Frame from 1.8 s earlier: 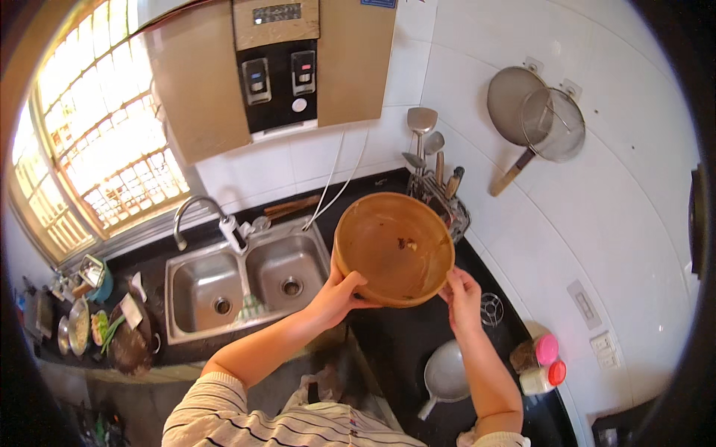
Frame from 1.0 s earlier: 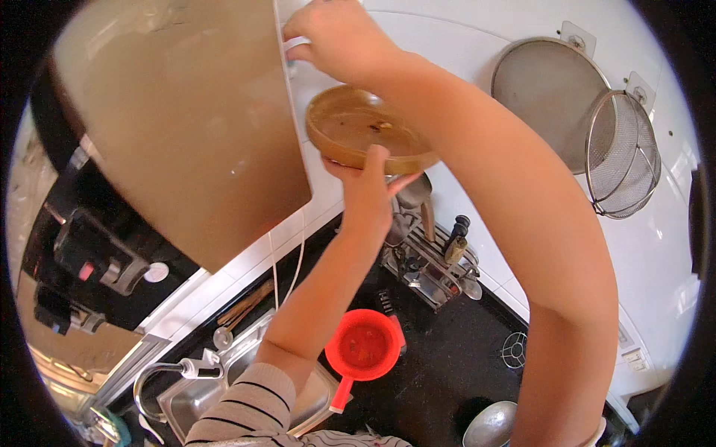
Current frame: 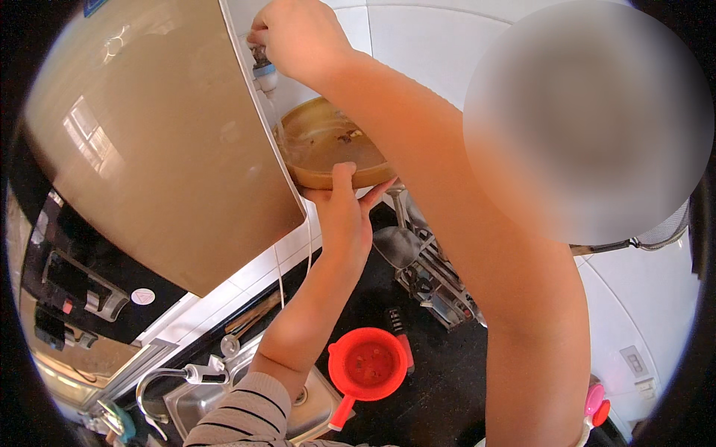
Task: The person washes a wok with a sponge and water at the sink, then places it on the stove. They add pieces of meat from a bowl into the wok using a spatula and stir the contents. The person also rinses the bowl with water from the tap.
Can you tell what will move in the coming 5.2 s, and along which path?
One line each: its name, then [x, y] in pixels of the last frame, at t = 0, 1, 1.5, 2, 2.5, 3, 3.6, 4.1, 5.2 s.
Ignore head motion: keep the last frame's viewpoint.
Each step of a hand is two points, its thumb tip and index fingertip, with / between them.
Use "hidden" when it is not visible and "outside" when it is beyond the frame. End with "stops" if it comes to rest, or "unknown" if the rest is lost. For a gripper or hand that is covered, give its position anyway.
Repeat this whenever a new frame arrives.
brown ceramic bowl: [336, 145] [332, 147] [333, 148] [333, 149] [336, 147] [350, 148] [528, 380] hidden hidden
left hand: [354, 165]/[324, 151] [352, 166]/[325, 156] [354, 168]/[322, 156] [356, 171]/[320, 161] [357, 168]/[322, 160] [364, 171]/[338, 162] [476, 422]/[483, 360] outside unknown
right hand: [257, 38]/[259, 42] [259, 34]/[267, 41] [259, 34]/[264, 39] [261, 40]/[263, 41] [261, 39]/[268, 43] [288, 58]/[286, 40] [585, 422]/[573, 382] unknown

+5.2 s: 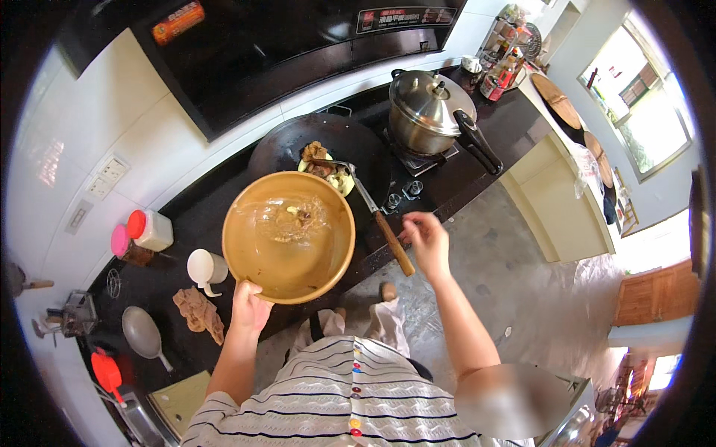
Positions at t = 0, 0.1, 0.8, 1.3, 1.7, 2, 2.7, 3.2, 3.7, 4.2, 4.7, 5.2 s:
brown ceramic bowl: [289, 237] [289, 232] [290, 205] [281, 202] [289, 198] [287, 193] [284, 169] [284, 160] [287, 153] [281, 160] [265, 174] [218, 241]
metal spatula with wooden handle: [375, 212] [375, 212] [371, 209] [372, 213] [395, 190] [402, 185] [399, 188] [390, 191] [384, 193] [378, 197] [384, 181] [371, 179]
left hand: [257, 288]/[261, 257] [264, 284]/[265, 254] [287, 251]/[270, 220] [263, 229]/[260, 211] [279, 226]/[270, 213] [281, 215]/[253, 203] [276, 171]/[243, 163] [277, 163]/[248, 146] [285, 154]/[255, 126] [278, 161]/[246, 131] [249, 189]/[228, 172] [213, 277]/[211, 263]
right hand: [402, 226]/[403, 219] [413, 213]/[414, 208] [371, 267]/[378, 230] [370, 259]/[376, 227] [407, 232]/[408, 208] [426, 223]/[422, 200] [424, 231]/[422, 206] [416, 231]/[412, 208] [411, 231]/[406, 209] [408, 235]/[402, 212] [416, 221]/[410, 196] [407, 210]/[398, 187]

